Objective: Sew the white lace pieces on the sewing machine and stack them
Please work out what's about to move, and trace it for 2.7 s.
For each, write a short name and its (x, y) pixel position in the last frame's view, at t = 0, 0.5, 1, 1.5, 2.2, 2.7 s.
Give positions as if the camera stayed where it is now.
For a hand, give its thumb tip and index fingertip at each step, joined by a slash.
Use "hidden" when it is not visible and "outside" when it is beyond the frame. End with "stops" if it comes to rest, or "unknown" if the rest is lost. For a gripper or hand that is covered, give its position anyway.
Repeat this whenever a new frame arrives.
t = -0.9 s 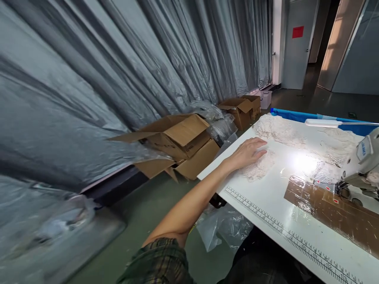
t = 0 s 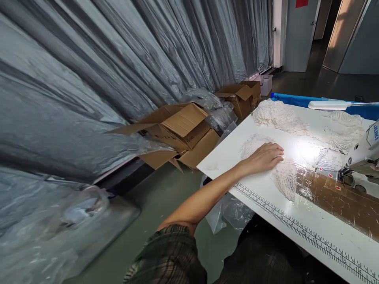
white lace piece: (285, 176) (296, 193) (332, 223) (321, 219) (315, 184) (323, 190)
left hand: (282, 159)/(282, 159) (311, 185)/(308, 181) (349, 215)/(353, 207) (344, 199)/(346, 194) (324, 151)/(330, 151) (336, 192)/(338, 182)

